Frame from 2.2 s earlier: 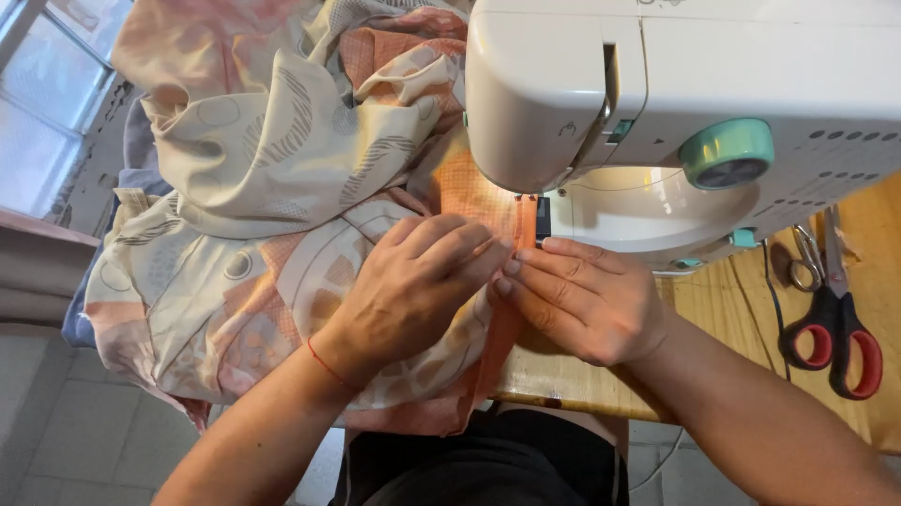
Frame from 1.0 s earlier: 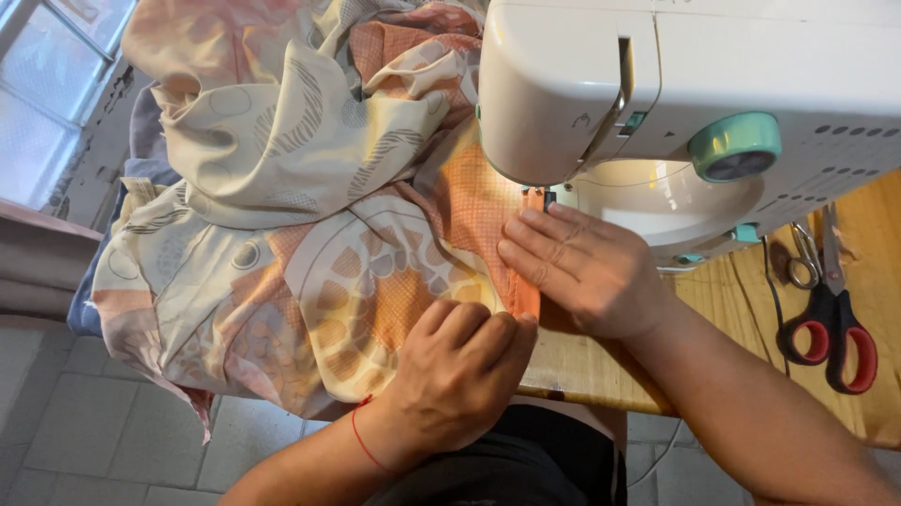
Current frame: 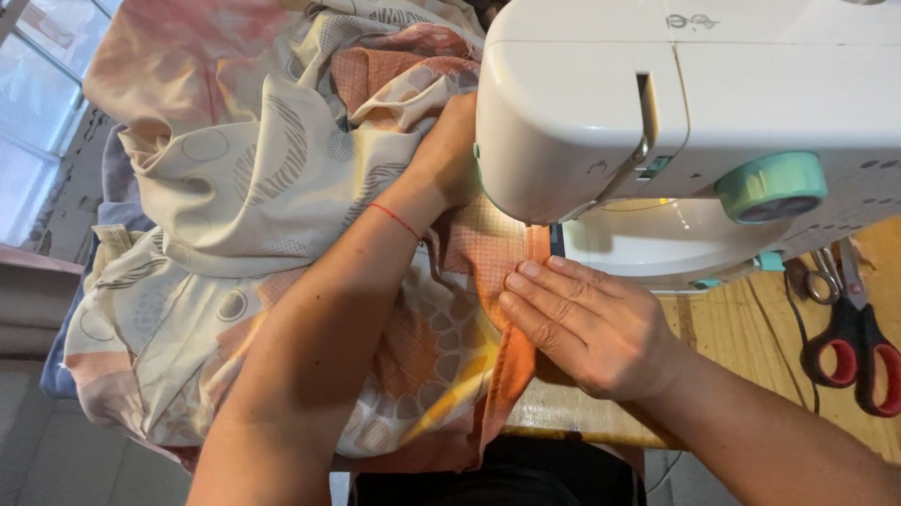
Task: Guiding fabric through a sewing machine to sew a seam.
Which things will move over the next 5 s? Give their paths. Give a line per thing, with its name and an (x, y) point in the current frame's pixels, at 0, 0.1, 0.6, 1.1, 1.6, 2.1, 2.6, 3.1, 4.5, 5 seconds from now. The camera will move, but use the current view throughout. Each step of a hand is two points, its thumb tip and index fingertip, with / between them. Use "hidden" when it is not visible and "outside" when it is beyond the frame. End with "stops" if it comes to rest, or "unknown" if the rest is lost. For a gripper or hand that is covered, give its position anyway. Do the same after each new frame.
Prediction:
left hand: (510, 153)/(505, 162) (508, 155)/(504, 163) (507, 154)/(499, 158) (511, 142)/(500, 145) (510, 137)/(495, 140) (506, 131)/(487, 135) (480, 104)/(459, 113) (488, 133)/(497, 144) (499, 150)/(479, 154) (506, 149)/(486, 155)
right hand: (525, 320)/(503, 301) (527, 316)/(503, 301) (534, 314)/(505, 294) (539, 309)/(509, 285) (544, 300)/(512, 278) (547, 293)/(514, 272) (548, 300)/(510, 277) (527, 335)/(508, 314) (550, 315)/(511, 297) (554, 303)/(514, 286)

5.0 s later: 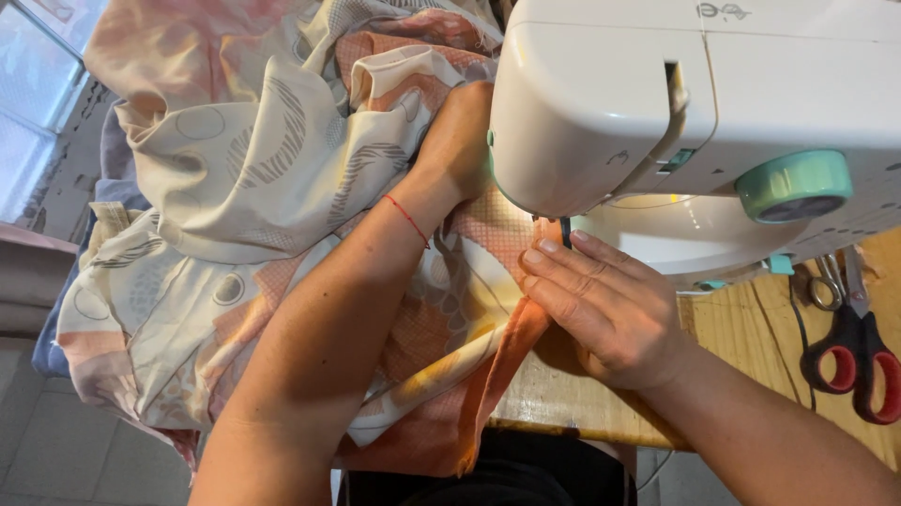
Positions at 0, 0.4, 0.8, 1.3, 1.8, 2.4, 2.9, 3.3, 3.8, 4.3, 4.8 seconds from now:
cream and orange patterned fabric: (298, 242) (298, 241) (292, 254) (300, 263) (296, 268) (296, 270) (299, 267) (294, 245) (292, 249) stops
left hand: (518, 139)/(497, 144) (503, 133)/(486, 140) (477, 231)/(468, 220) (521, 351)/(505, 345) (531, 335)/(522, 354) (548, 344)/(546, 366) (476, 303)/(484, 276) (404, 190)/(388, 115) (487, 280)/(476, 253) (518, 333)/(518, 327) (523, 488)/(523, 388)
right hand: (566, 295)/(525, 277) (567, 289)/(524, 272) (536, 314)/(516, 288) (557, 331)/(514, 298) (585, 233)/(548, 224) (549, 253)/(541, 239) (545, 326)/(518, 309) (544, 327)/(515, 308) (521, 357)/(512, 354) (512, 409)/(508, 396) (543, 485)/(540, 458)

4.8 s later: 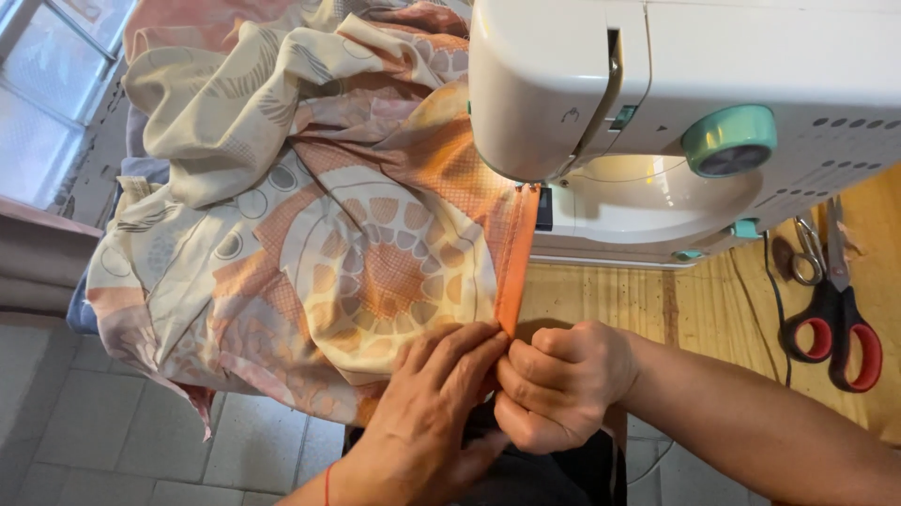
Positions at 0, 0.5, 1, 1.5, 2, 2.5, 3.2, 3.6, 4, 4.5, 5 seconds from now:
left hand: (501, 431)/(502, 339) (492, 398)/(498, 371) (512, 401)/(506, 393) (438, 313)/(484, 300) (488, 96)/(470, 101) (519, 103)/(500, 107) (517, 112)/(500, 117) (512, 103)/(495, 108) (508, 100)/(491, 106) (509, 92)/(492, 99) (508, 86)/(493, 93)
right hand: (510, 414)/(512, 395) (512, 418)/(520, 416) (549, 217)/(507, 205) (515, 309)/(491, 290) (495, 308)/(480, 301) (499, 301)/(481, 291) (506, 303)/(490, 288) (511, 296)/(492, 281) (513, 290)/(494, 275) (518, 285)/(499, 270) (517, 280)/(500, 264)

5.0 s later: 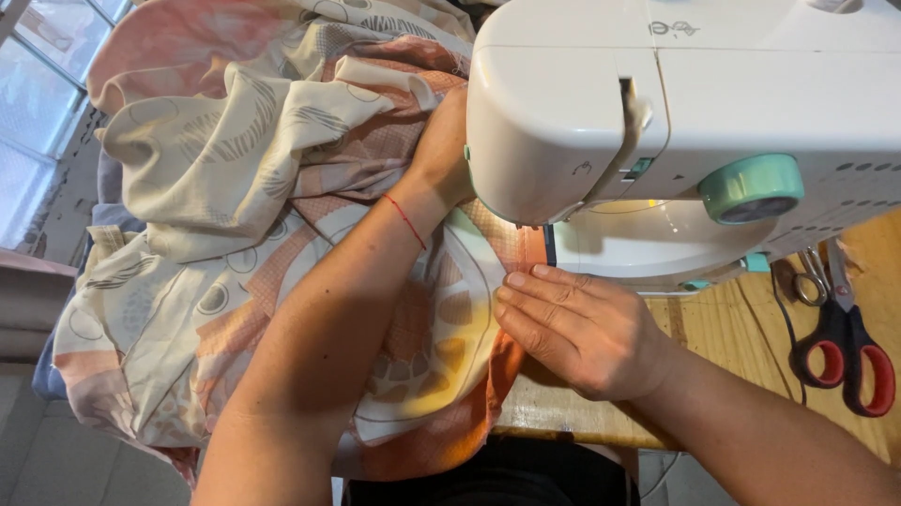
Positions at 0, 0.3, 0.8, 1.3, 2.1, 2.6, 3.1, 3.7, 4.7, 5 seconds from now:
cream and orange patterned fabric: (287, 254) (287, 254) (286, 255) (285, 254) (284, 254) (284, 254) (283, 253) (280, 271) (291, 285) (291, 284)
left hand: (495, 117)/(480, 125) (494, 115)/(478, 123) (493, 112)/(478, 121) (489, 110)/(473, 120) (488, 98)/(472, 115) (489, 98)/(462, 110) (486, 93)/(457, 106) (430, 238)/(417, 213) (484, 354)/(478, 339) (458, 359)/(467, 350)
right hand: (518, 329)/(499, 312) (514, 324)/(500, 310) (514, 314)/(499, 302) (524, 313)/(503, 294) (534, 302)/(503, 283) (531, 295)/(501, 278) (540, 293)/(500, 272) (507, 314)/(506, 287) (528, 297)/(498, 284) (537, 293)/(502, 280)

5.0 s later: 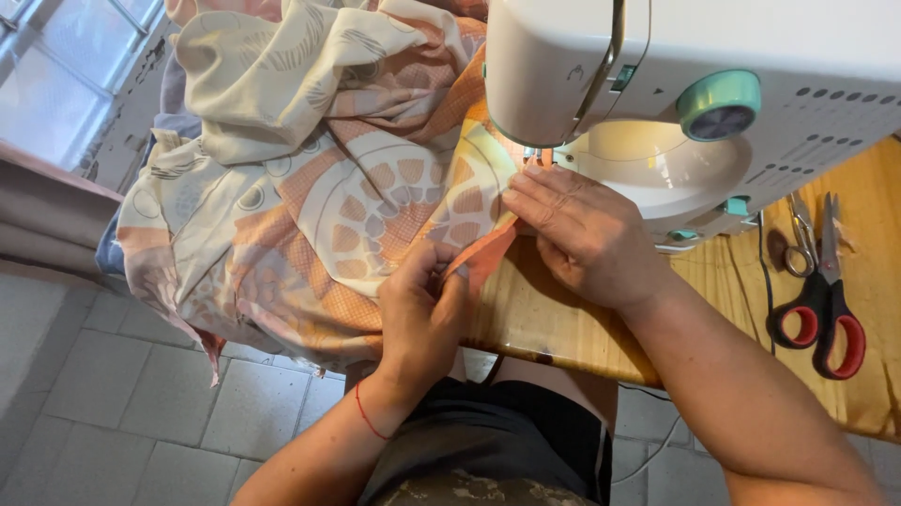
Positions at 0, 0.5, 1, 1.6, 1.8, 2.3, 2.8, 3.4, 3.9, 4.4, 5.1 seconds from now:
left hand: (457, 271)/(467, 265) (502, 298)/(469, 345) (499, 293)/(457, 335) (500, 278)/(462, 326) (506, 276)/(469, 328) (523, 303)/(481, 342) (344, 107)/(330, 78) (382, 154)/(382, 111) (494, 319)/(482, 337) (506, 332)/(495, 360) (497, 224)/(516, 195)
right hand: (534, 215)/(504, 197) (545, 217)/(515, 203) (564, 194)/(530, 178) (558, 186)/(522, 174) (540, 190)/(523, 175) (529, 197)/(515, 188) (512, 255)/(491, 239) (504, 261)/(484, 249) (506, 269)/(483, 254) (546, 207)/(513, 190) (502, 276)/(482, 260)

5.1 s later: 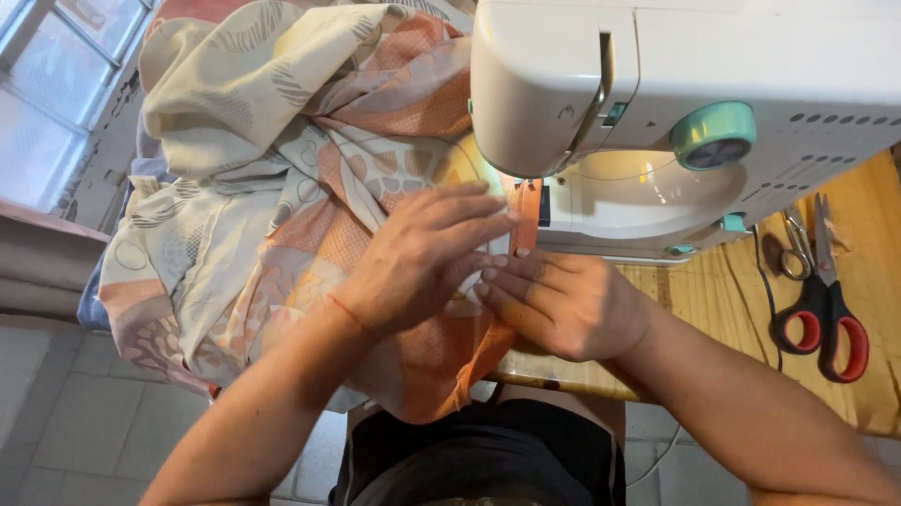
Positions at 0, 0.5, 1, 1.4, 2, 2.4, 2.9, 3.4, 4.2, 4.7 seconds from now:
left hand: (495, 254)/(512, 222) (475, 137)/(470, 142) (487, 67)/(491, 68) (511, 74)/(514, 76) (502, 91)/(502, 93) (502, 93)/(500, 95) (506, 89)/(502, 91) (502, 84)/(497, 88) stops
right hand: (503, 306)/(481, 290) (500, 300)/(480, 288) (500, 298)/(478, 287) (511, 301)/(485, 283) (514, 296)/(484, 278) (518, 291)/(487, 273) (517, 286)/(490, 270) (520, 279)/(493, 264) (517, 271)/(493, 258) (518, 272)/(493, 256)

